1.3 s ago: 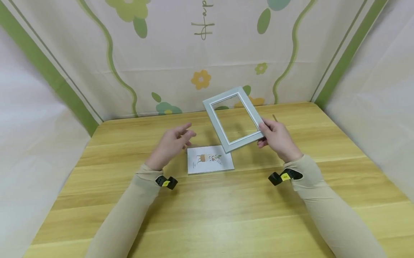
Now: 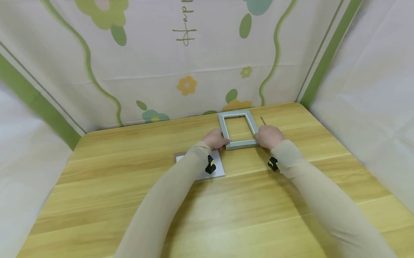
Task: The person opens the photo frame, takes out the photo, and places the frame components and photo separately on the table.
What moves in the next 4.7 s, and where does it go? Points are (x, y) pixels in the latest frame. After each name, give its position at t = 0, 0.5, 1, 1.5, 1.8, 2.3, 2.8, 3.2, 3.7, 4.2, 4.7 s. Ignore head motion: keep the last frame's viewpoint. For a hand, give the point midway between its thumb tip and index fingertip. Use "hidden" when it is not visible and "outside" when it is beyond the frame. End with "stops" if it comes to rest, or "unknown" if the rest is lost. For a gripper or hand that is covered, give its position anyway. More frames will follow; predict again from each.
white photo with flower print: (212, 166) (212, 166) (212, 166) (197, 170) (198, 170) (199, 172) (199, 172) (201, 173) (209, 187) stops
clear glass pane: (212, 166) (212, 166) (212, 166) (196, 172) (197, 172) (198, 173) (197, 174) (200, 175) (200, 174) (196, 160) (184, 144)
left hand: (228, 143) (216, 133) (181, 146) (185, 162) (187, 165) (184, 169) (181, 171) (181, 174) (181, 175) (176, 159) (172, 141)
right hand: (259, 137) (259, 129) (243, 134) (223, 154) (219, 158) (219, 159) (220, 159) (221, 156) (224, 153) (227, 148) (223, 147)

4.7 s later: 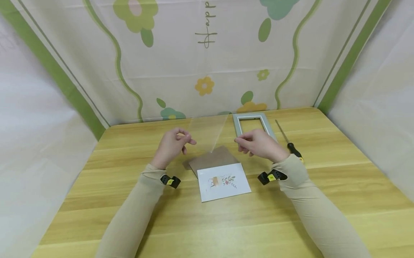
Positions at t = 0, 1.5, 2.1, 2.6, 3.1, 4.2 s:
white photo with flower print: (224, 181) (224, 181) (224, 181) (224, 181) (217, 176) hidden
clear glass pane: (207, 134) (214, 130) hidden hidden hidden hidden
left hand: (190, 137) (200, 143) (208, 149) (215, 171) (207, 170) unknown
right hand: (237, 145) (246, 138) (245, 138) (246, 138) (252, 136) unknown

